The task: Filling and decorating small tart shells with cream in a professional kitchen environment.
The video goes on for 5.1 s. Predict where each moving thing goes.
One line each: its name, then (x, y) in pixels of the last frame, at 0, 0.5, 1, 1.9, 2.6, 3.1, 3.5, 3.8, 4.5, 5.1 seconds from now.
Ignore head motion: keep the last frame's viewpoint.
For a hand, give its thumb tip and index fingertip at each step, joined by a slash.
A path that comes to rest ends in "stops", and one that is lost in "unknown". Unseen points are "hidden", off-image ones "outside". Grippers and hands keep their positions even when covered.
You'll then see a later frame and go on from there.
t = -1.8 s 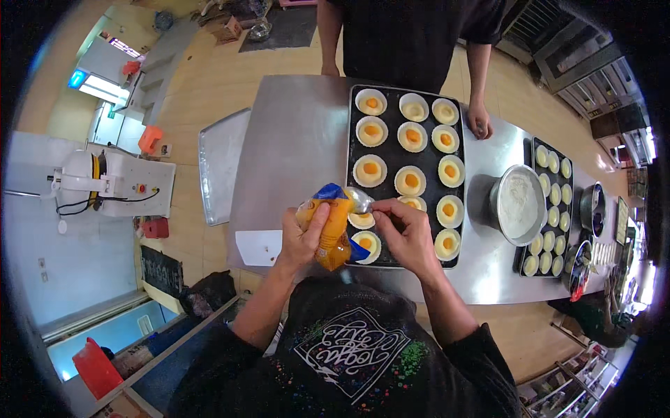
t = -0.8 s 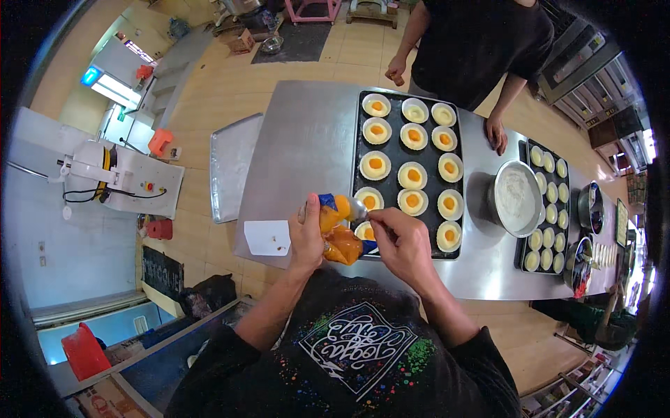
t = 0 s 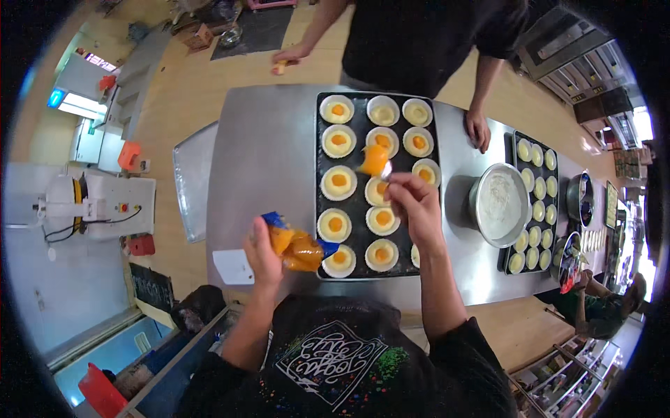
orange and blue plastic bag of filling: (295, 247) (283, 225) (284, 225) (280, 236) (254, 233) (265, 261) (269, 268) (275, 291) (273, 293) (289, 301)
metal spoon: (386, 176) (393, 121) (393, 109) (399, 101) (371, 253) (356, 296) (350, 310) (399, 281) (354, 298) (343, 304)
left hand: (255, 220)/(278, 226) (239, 204)/(260, 209) (238, 203)/(261, 214) (234, 215)/(259, 218) (150, 190)/(203, 203) (264, 254)/(262, 226) (274, 259)/(274, 238) (275, 285)/(269, 267) (250, 280)/(269, 271) (263, 289)/(278, 267)
right hand: (391, 189)/(385, 183) (397, 128)/(396, 124) (399, 114)/(398, 113) (406, 102)/(410, 104) (309, 272)/(325, 214) (295, 311)/(306, 269) (301, 322)/(310, 286) (362, 303)/(370, 284) (356, 311)/(351, 296) (353, 315)/(350, 308)

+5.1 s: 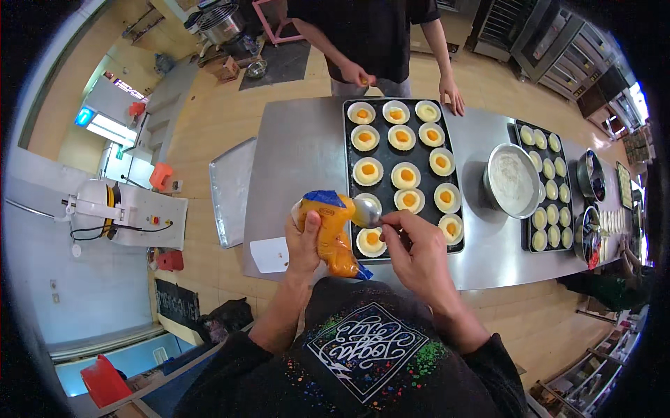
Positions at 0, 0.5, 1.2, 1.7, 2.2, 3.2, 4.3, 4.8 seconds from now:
orange and blue plastic bag of filling: (332, 232) (344, 207) (329, 184) (317, 186) (322, 193) (329, 211) (373, 290) (450, 313)
metal spoon: (381, 222) (391, 200) (441, 114) (435, 119) (436, 115) (447, 113) (495, 325) (527, 313)
left hand: (311, 213)/(323, 204) (342, 197)/(340, 193) (317, 168)/(316, 172) (303, 168)/(300, 174) (308, 172)/(301, 178) (306, 187)/(307, 189) (354, 239)/(367, 276) (453, 270)/(450, 294)
right hand: (391, 232)/(388, 226) (399, 209)/(394, 207) (448, 122)/(446, 119) (437, 122)/(437, 121) (439, 119)/(437, 116) (448, 116)/(446, 113) (490, 327)/(488, 321) (521, 318)/(521, 311)

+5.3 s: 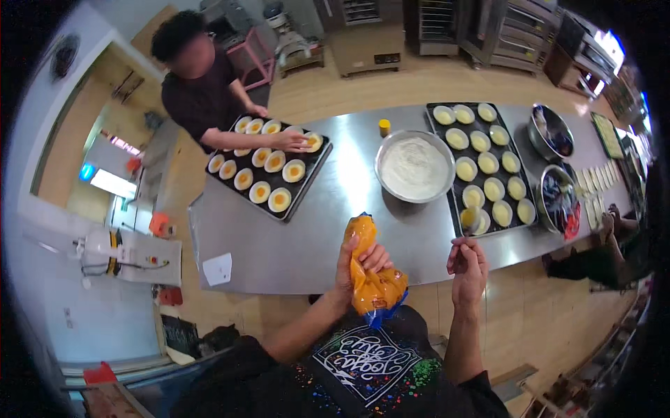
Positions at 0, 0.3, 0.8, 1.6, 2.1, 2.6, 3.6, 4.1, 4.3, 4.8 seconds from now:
orange and blue plastic bag of filling: (372, 276) (364, 261) (304, 250) (231, 245) (222, 235) (219, 241) (260, 250) (324, 243) (369, 235) (381, 192)
metal spoon: (466, 236) (396, 197) (314, 196) (225, 219) (219, 214) (210, 221) (276, 218) (409, 221) (433, 241) (442, 208)
left hand: (356, 240)/(358, 262) (337, 227)/(347, 249) (287, 222)/(310, 212) (228, 231)/(228, 223) (219, 227)/(218, 219) (209, 233)/(211, 226) (268, 240)/(271, 224) (286, 208)/(333, 208) (317, 182)/(370, 183) (343, 147)/(394, 142)
right hand: (464, 245)/(456, 243) (404, 213)/(399, 208) (318, 212)/(315, 207) (280, 195)/(280, 195) (334, 157)/(331, 156) (334, 158)/(328, 155) (277, 242)/(273, 240) (400, 232)/(397, 226) (419, 238)/(423, 228) (407, 212)/(422, 189)

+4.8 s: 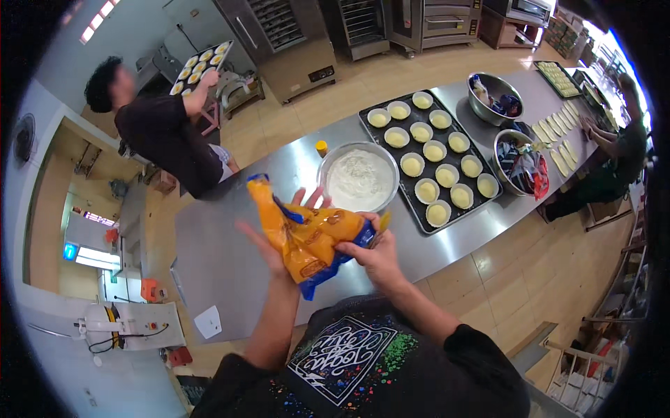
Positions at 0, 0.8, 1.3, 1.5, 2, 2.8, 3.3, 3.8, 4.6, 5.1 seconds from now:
orange and blue plastic bag of filling: (309, 240) (285, 285) (303, 277) (303, 275) (300, 278) (368, 256) (371, 259) (349, 269) (365, 259) (289, 282)
metal spoon: (378, 233) (411, 242) (411, 243) stops
left hand: (258, 214)/(308, 186) (281, 281)/(284, 256) (305, 277)/(306, 254) (316, 282)/(311, 255) (326, 304)/(313, 265) (379, 295)/(377, 245) (376, 275)/(364, 238) (359, 288)/(350, 256) (344, 297)/(333, 262) (295, 281)/(280, 256)
right hand: (341, 249)/(353, 219) (410, 251)/(412, 247) (413, 248)/(416, 245) (411, 248)/(418, 242) (322, 336)/(317, 264) (354, 290)/(357, 273) (376, 299)/(390, 236) (333, 299)/(339, 246) (355, 274)/(356, 253) (304, 309)/(300, 278)

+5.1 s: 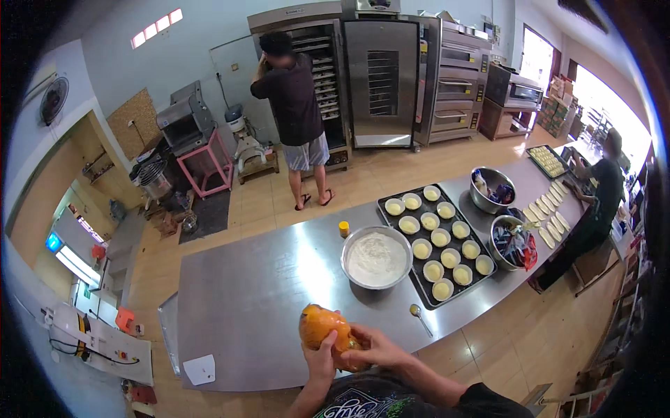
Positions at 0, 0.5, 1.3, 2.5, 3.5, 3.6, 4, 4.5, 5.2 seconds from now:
orange and blue plastic bag of filling: (329, 334) (315, 334) (312, 333) (305, 334) stops
left hand: (338, 333)/(322, 312) (327, 339)/(308, 317) (311, 332)/(304, 309) (308, 335)/(287, 315) (306, 329)/(287, 310) (308, 329)/(288, 309) (312, 330)/(293, 310) (304, 333)/(291, 312) (303, 329)/(290, 309)
right hand: (343, 358)/(336, 333) (324, 366)/(324, 338) (330, 367)/(327, 344) (322, 369)/(317, 351) (319, 363)/(319, 351) (321, 363)/(320, 352) (324, 365)/(322, 352) (322, 367)/(318, 352) (324, 364)/(316, 348)

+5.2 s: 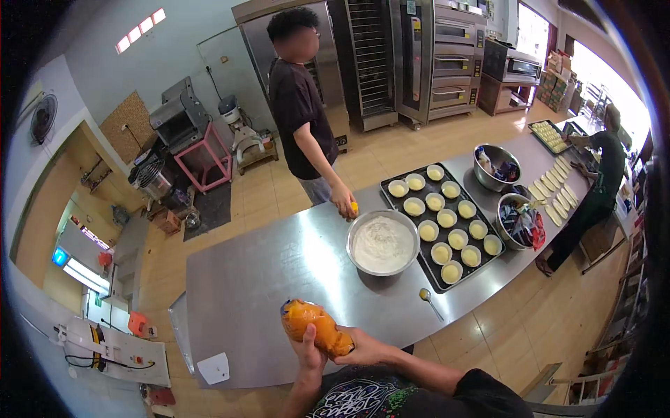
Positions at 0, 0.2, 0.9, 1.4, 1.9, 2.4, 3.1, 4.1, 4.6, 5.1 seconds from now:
orange and blue plastic bag of filling: (316, 328) (316, 328) (307, 322) (325, 321) (365, 313) (378, 328) (372, 342) (392, 324) (437, 304) (424, 323)
metal spoon: (430, 303) (430, 303) (430, 303) (430, 303) (431, 300) (432, 302) (413, 314) (422, 310) (493, 255) (482, 248)
left hand: (313, 326)/(299, 306) (314, 325)/(300, 305) (283, 313)/(292, 297) (302, 307)/(313, 297) (338, 294)/(358, 279) (351, 315)/(369, 298) (371, 332)/(363, 321) (407, 324)/(383, 310) (446, 300)/(428, 291) (425, 316)/(403, 309)
right hand: (336, 358)/(327, 342) (337, 358)/(327, 342) (351, 350)/(343, 318) (401, 317)/(396, 307) (440, 307)/(440, 306) (437, 307)/(439, 303) (418, 319)/(414, 314) (431, 312)/(429, 313) (497, 258)/(494, 258) (487, 250)/(486, 248)

